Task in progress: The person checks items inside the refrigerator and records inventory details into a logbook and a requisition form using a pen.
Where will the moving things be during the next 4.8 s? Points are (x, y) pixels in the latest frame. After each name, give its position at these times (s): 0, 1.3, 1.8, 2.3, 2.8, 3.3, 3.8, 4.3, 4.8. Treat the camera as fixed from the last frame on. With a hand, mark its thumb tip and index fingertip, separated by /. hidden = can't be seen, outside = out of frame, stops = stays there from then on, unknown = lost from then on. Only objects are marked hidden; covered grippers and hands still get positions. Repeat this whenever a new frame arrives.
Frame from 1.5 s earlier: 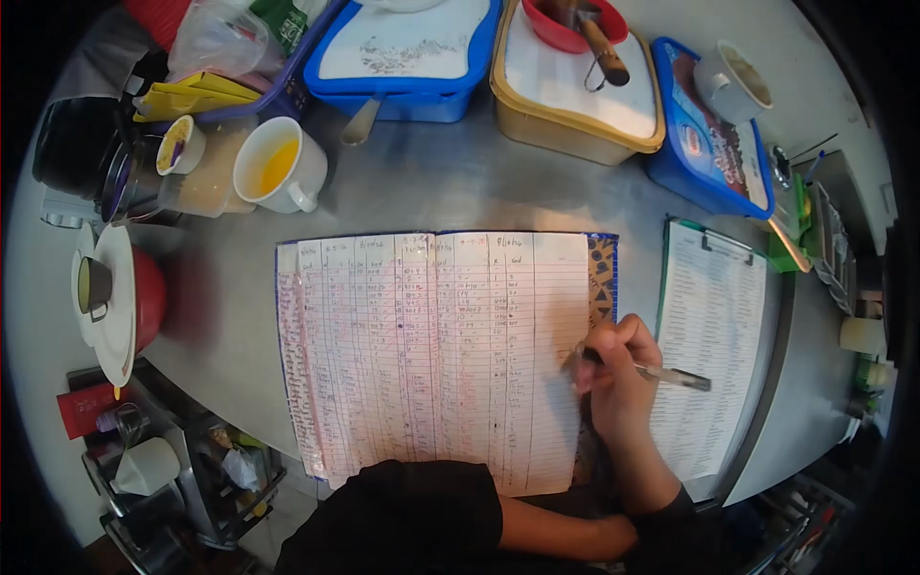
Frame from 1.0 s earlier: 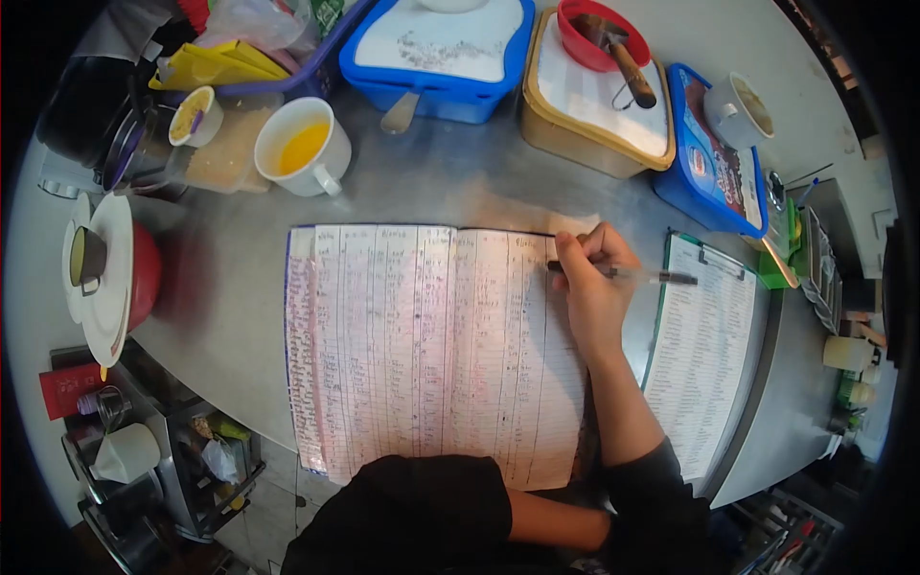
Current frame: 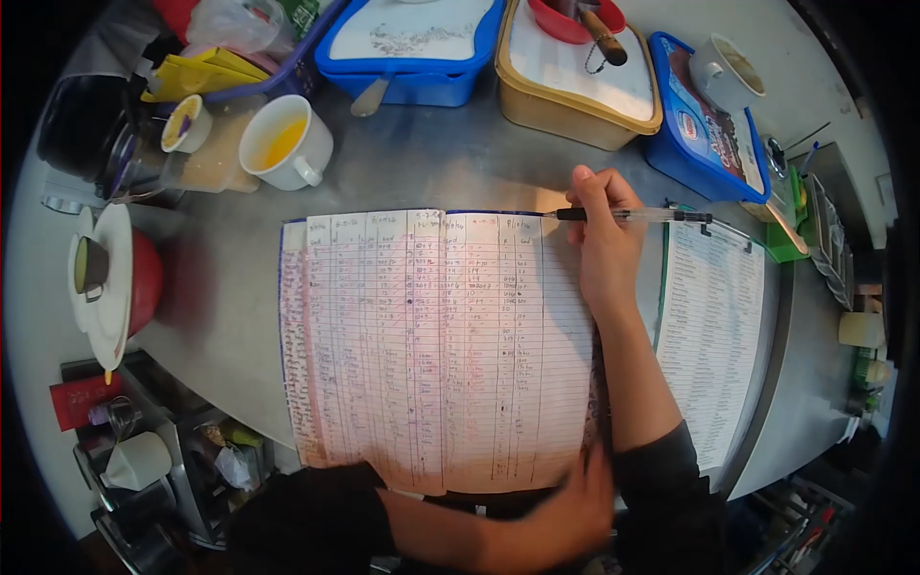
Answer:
clear pen with black grip: (627, 214) (614, 206) (618, 205) (609, 208) (767, 323) (748, 397) (736, 419) (738, 425) (751, 449)
open blue-covered logbook: (441, 345) (441, 345) (441, 345) (441, 345) (441, 345) (441, 345) (435, 355) (434, 338) (471, 361)
left hand: (599, 489)/(606, 459) (662, 541)/(669, 530) (668, 532)/(674, 522) (663, 538)/(668, 530) (647, 543)/(652, 536) (651, 529)/(649, 525) (441, 370)/(405, 326) (347, 334)/(281, 324) (576, 367)/(557, 318)
right hand: (585, 164)/(583, 204) (568, 175)/(564, 208) (568, 170)/(564, 203) (555, 174)/(556, 207) (754, 242)/(727, 238) (745, 362)/(762, 354) (741, 381)/(757, 374) (744, 388)/(755, 383) (773, 411)/(765, 403)

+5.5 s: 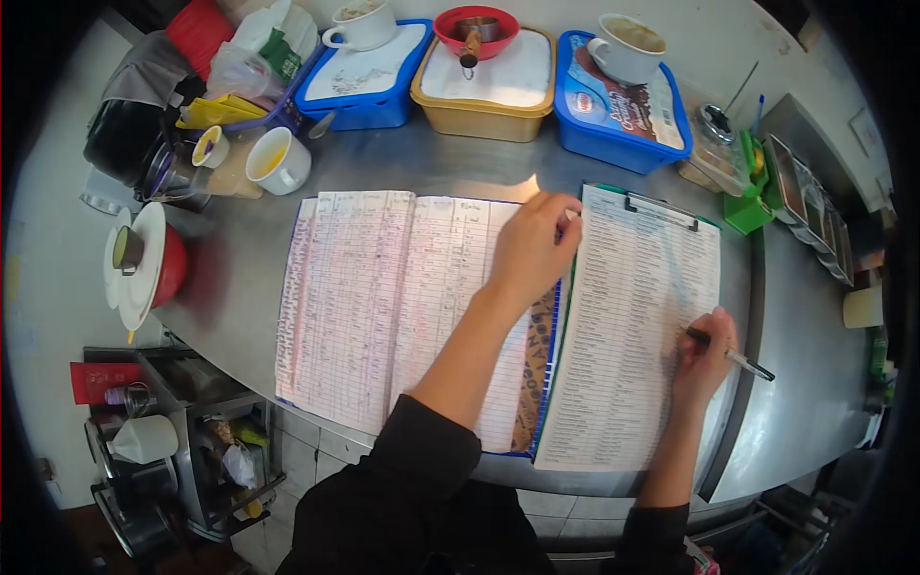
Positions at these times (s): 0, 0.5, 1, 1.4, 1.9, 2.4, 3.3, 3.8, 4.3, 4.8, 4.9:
clear pen with black grip: (727, 352) (744, 360) (743, 359) (738, 352) (736, 351) (735, 355) (512, 220) (514, 220) (734, 338) (729, 460) (722, 468)
left hand: (577, 229)/(575, 215) (583, 238)/(582, 222) (587, 239)/(584, 222) (588, 239)/(584, 220) (588, 239)/(583, 220) (581, 230)/(580, 209) (433, 229)/(433, 200) (431, 228)/(433, 202) (438, 228)/(436, 183) (643, 453)/(660, 429) (643, 457)/(658, 433)
right hand: (725, 308)/(709, 334) (745, 320)/(731, 334) (746, 318)/(733, 332) (741, 313)/(727, 331) (740, 313)/(726, 328) (736, 315)/(722, 329) (459, 205)/(469, 223) (461, 205)/(470, 221) (720, 281)/(718, 305) (723, 426)/(731, 430) (710, 439)/(720, 444)

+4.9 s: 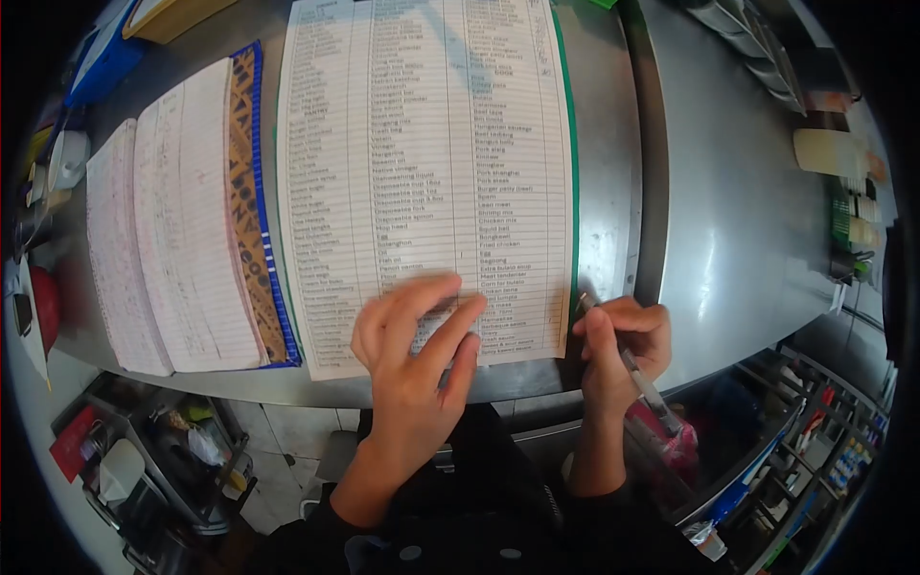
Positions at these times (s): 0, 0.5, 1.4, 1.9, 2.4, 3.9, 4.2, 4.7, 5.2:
clear pen with black grip: (630, 362) (620, 382) (160, 100) (173, 87) (173, 73) (168, 82) (164, 81) (174, 74) (191, 57)
left hand: (471, 349)/(480, 308) (508, 355)/(517, 311) (127, 275)/(120, 252) (144, 248)/(142, 229) (132, 237)/(136, 219) (133, 391)/(157, 363) (138, 396)/(157, 359) (134, 405)/(156, 369) (84, 415)/(90, 406)
right hand: (598, 310)/(618, 319) (573, 323)/(584, 348) (130, 92)/(148, 105) (152, 104)/(158, 119) (156, 77)/(159, 96) (147, 82)/(152, 101) (143, 83)/(151, 101) (150, 79)/(156, 98) (157, 64)/(165, 84)

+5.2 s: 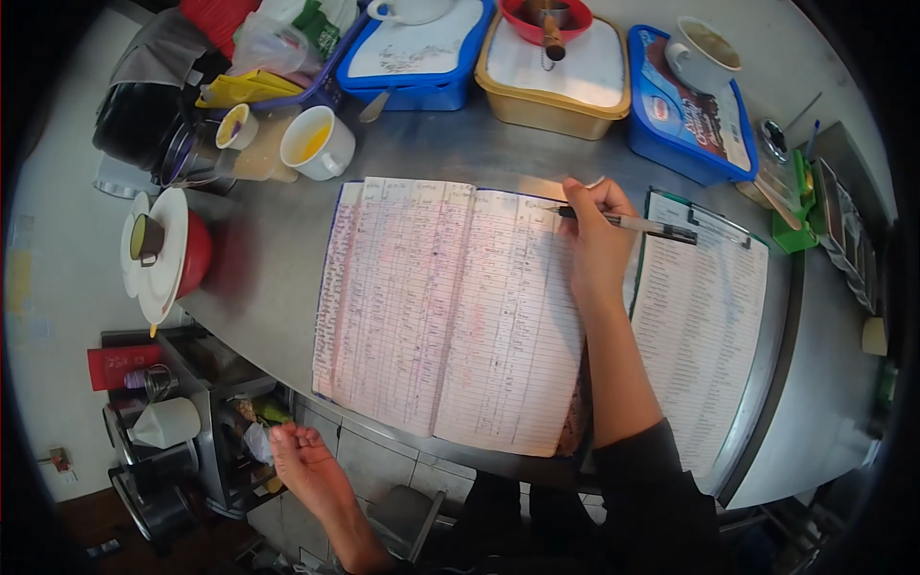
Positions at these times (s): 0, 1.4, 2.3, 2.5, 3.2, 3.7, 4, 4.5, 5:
clear pen with black grip: (624, 221) (627, 268) (565, 285) (575, 297) (574, 305) (575, 287) stops
left hand: (269, 433)/(281, 426) (643, 526)/(643, 524) (670, 513)/(668, 513) (664, 519)/(661, 520) (657, 521)/(650, 523) (653, 522)/(647, 522) stops
right hand: (570, 182)/(580, 213) (555, 254)/(568, 283) (523, 287)/(529, 261) (525, 293)/(536, 273) (532, 292)/(535, 277) (540, 273)/(548, 257) (541, 275)/(545, 256) stops

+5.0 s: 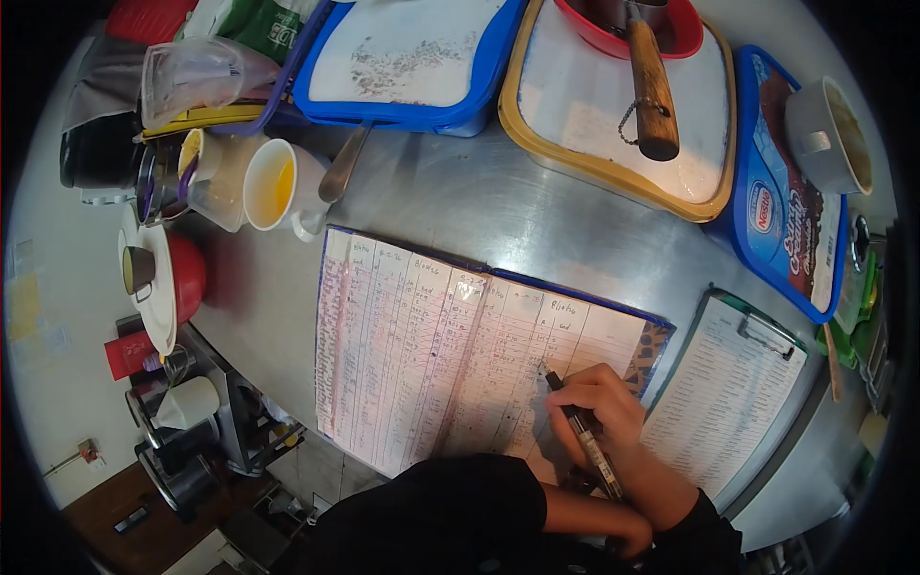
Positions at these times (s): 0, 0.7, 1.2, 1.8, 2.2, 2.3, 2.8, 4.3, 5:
clear pen with black grip: (582, 431) (582, 434) (585, 436) (600, 450) (599, 448) (601, 449) (602, 447) (581, 432) (579, 429)
left hand: (613, 562)/(616, 558) (605, 564)/(610, 560) (606, 562)/(605, 560) (598, 560)/(606, 562) (606, 564)/(612, 564) (603, 565)/(605, 564) (612, 568)/(615, 566) (621, 559)/(614, 556) (632, 549)/(628, 544)
right hand: (551, 405)/(558, 396) (549, 406)/(556, 397) (548, 408)/(558, 402) (559, 422)/(569, 421) (556, 423)/(563, 419) (556, 422)/(563, 418) (562, 420)/(566, 418) (549, 406)/(553, 392) (550, 402)/(557, 390)

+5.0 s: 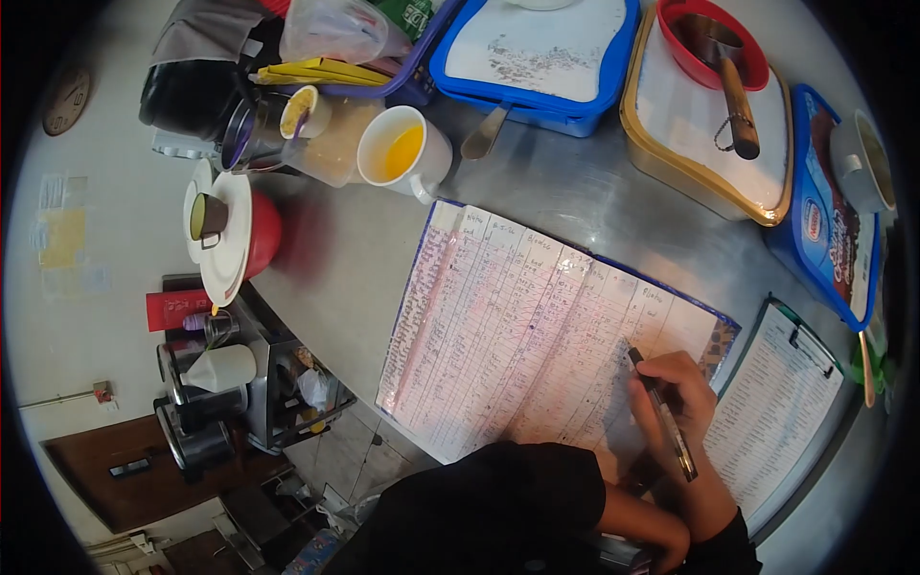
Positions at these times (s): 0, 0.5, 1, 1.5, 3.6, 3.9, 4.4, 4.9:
clear pen with black grip: (660, 408) (667, 417) (667, 413) (667, 413) (666, 414) (666, 413) (667, 413) (815, 506)
left hand: (656, 571)/(652, 567) outside/(645, 570) outside/(641, 571) (643, 574)/(645, 568) (646, 574)/(645, 569) outside/(645, 569) outside/(645, 571) outside
right hand: (635, 382)/(645, 367) (634, 389)/(645, 374) (635, 384)/(646, 373) (635, 384)/(645, 375) (631, 387)/(645, 373) (631, 387)/(644, 373) (632, 385)/(645, 372) (824, 476)/(826, 460)

